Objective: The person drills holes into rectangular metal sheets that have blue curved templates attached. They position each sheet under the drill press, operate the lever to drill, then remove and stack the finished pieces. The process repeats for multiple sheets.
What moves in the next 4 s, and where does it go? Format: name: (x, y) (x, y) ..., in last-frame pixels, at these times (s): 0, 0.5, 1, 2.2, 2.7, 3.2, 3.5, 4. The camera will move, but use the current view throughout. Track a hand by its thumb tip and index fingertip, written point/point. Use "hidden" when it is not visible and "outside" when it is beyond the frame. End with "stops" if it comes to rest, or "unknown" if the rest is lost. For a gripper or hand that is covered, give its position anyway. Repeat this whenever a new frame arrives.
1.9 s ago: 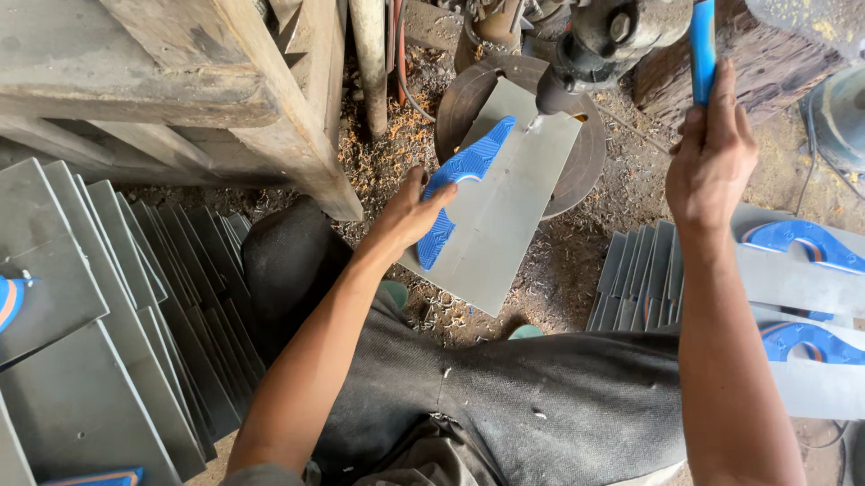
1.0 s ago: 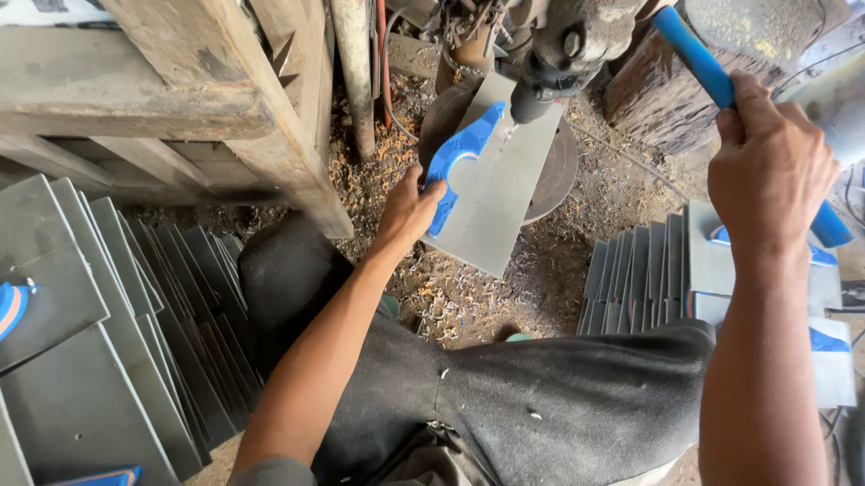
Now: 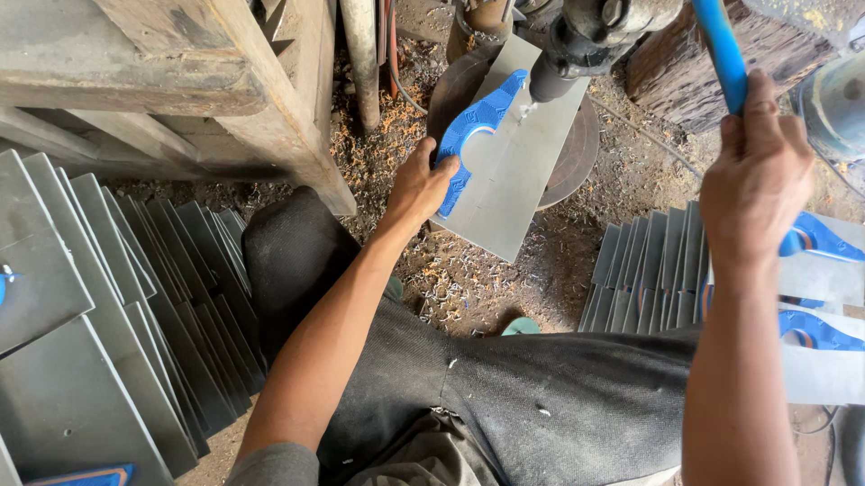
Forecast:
blue drill press lever: (733, 81) (691, 66) (780, 91) (792, 87) (759, 93) (732, 91) (696, 85) (760, 97)
metal sheet with blue curved piece: (511, 149) (508, 149) (517, 146) (536, 108) (532, 110) (531, 112) (531, 111) (538, 105)
left hand: (452, 160)/(430, 145) (445, 186)/(427, 158) (452, 171)/(437, 151) (464, 157)/(483, 119) (469, 158)/(486, 118) (465, 156)/(487, 119) (466, 156)/(487, 118) (473, 150)/(489, 112)
right hand: (737, 114)/(762, 78) (681, 128)/(707, 87) (780, 110)/(797, 76) (785, 114)/(809, 74) (758, 126)/(779, 85) (731, 120)/(754, 86) (685, 136)/(712, 95) (761, 124)/(787, 92)

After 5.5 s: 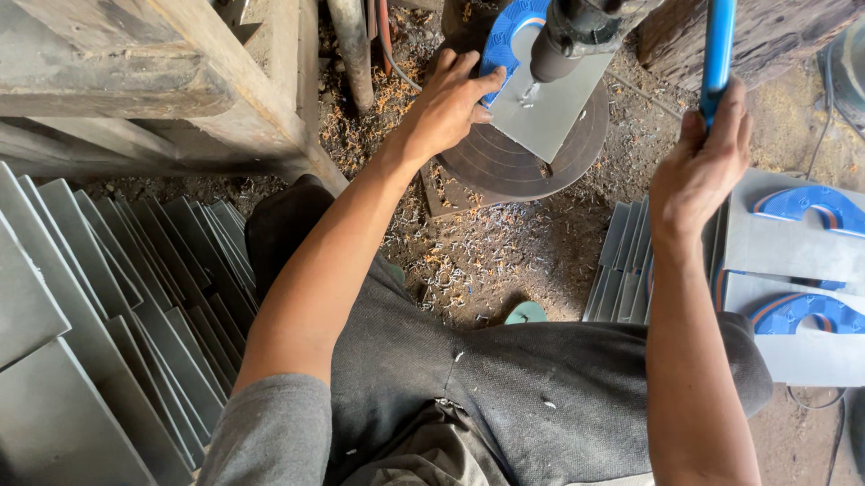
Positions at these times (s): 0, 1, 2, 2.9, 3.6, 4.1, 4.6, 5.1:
metal sheet with blue curved piece: (543, 74) (567, 109) (171, 359) outside outside outside hidden hidden
left hand: (487, 117)/(504, 69) (519, 193)/(521, 179) outside outside outside outside (128, 379)/(72, 330) (633, 380)/(641, 342)
right hand: (702, 116)/(730, 82) (580, 185)/(592, 177) (258, 471)/(256, 391) outside/(20, 473) outside/(51, 430) (20, 481)/(55, 424) (396, 415)/(399, 372) (769, 374)/(756, 375)

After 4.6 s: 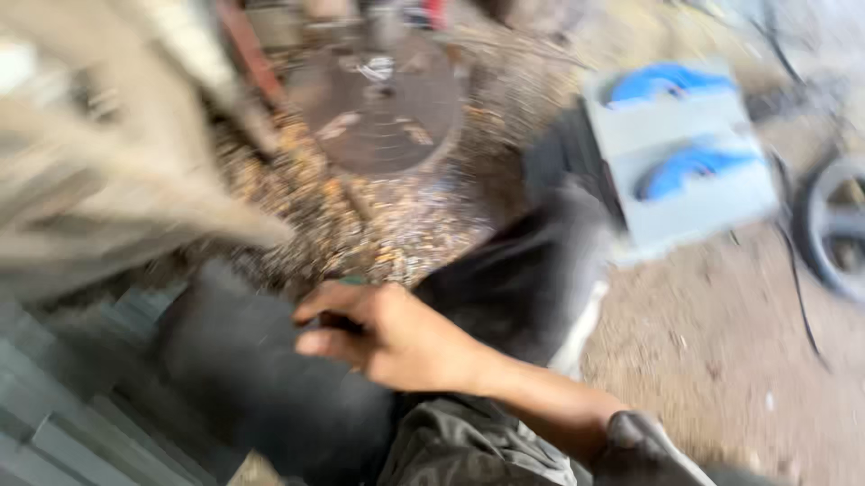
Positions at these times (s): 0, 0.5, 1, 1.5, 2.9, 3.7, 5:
metal sheet with blue curved piece: (692, 186) (707, 185) (729, 191) (584, 179) (366, 165) (371, 162) (357, 159)
left hand: (91, 390)/(34, 371) (515, 263)/(511, 233) (557, 204)/(550, 176) (566, 138)/(515, 101) (346, 153)/(309, 146) (347, 148)/(308, 138) (336, 181)/(307, 169)
right hand: (306, 342)/(308, 318) (679, 229)/(673, 236) (713, 239)/(714, 235) (599, 257)/(600, 239) outside outside (472, 9)/outside

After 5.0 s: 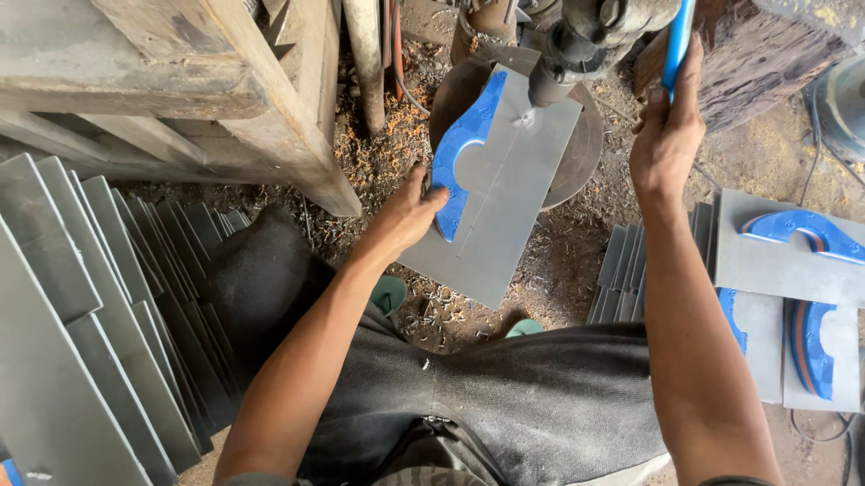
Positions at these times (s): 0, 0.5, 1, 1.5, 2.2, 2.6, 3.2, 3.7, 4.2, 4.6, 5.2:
blue drill press lever: (676, 54) (769, 75) (750, 83) (723, 79) (683, 63) (804, 82) (790, 79) (770, 79) (750, 83) (726, 80) (683, 69)
metal sheet with blue curved piece: (489, 185) (509, 160) (512, 150) (512, 148) (514, 149) (522, 139) (527, 116) (537, 103) stops
left hand: (445, 192)/(418, 166) (463, 156)/(448, 154) (462, 142)/(455, 149) (464, 142)/(456, 149) (462, 164)/(424, 144) (479, 193)/(453, 143) (469, 190)/(469, 158) (482, 167)/(476, 141) stops
right hand: (666, 85)/(693, 40) (761, 84)/(791, 45) (747, 103)/(771, 60) (725, 106)/(753, 67) (671, 114)/(697, 65) (783, 97)/(805, 53) (777, 98)/(796, 55) (771, 106)/(785, 60) (755, 113)/(773, 72) (735, 117)/(753, 79) (667, 116)/(688, 75)

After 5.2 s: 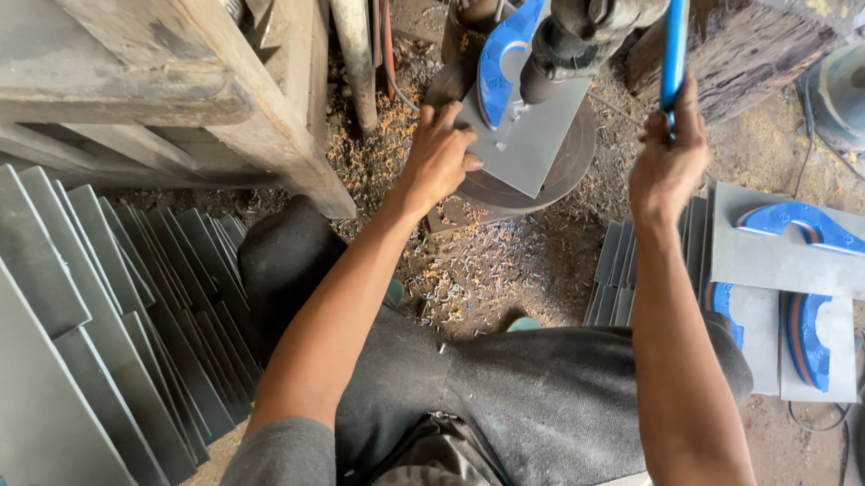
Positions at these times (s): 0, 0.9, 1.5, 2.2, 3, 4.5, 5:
blue drill press lever: (673, 65) (748, 79) (724, 78) (747, 79) (736, 88) (699, 88) (664, 70)
metal sheet with blue curved piece: (527, 100) (536, 79) (536, 82) (531, 85) (536, 92) (533, 99) (537, 82)
left hand: (476, 165)/(472, 141) (490, 140)/(488, 113) stops
right hand: (659, 112)/(680, 70) (751, 109)/(770, 67) (730, 116)/(749, 78) (760, 109)/(769, 71) (743, 122)/(756, 77) (698, 129)/(706, 88) (659, 111)/(678, 67)

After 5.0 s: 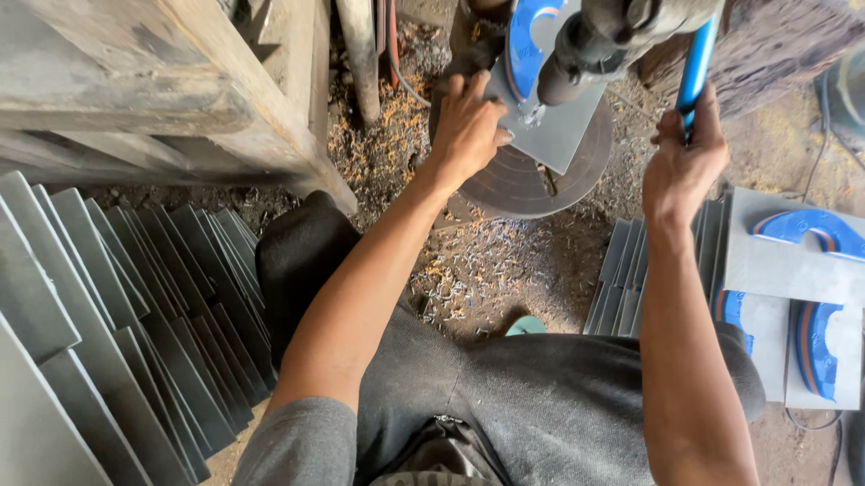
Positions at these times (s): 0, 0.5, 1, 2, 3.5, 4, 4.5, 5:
blue drill press lever: (695, 74) hidden hidden hidden hidden hidden outside hidden
metal sheet with blue curved piece: (554, 81) (552, 102) (546, 154) outside outside hidden hidden hidden
metal sheet with blue curved piece: (803, 250) (803, 250) (803, 250) (803, 250) (803, 250) (803, 250) (815, 258) (813, 213)
left hand: (504, 141)/(503, 113) (503, 181)/(497, 166) (502, 196)/(476, 200) outside outside (746, 280)/(720, 271) (825, 222)/(809, 188) (779, 223)/(776, 142)

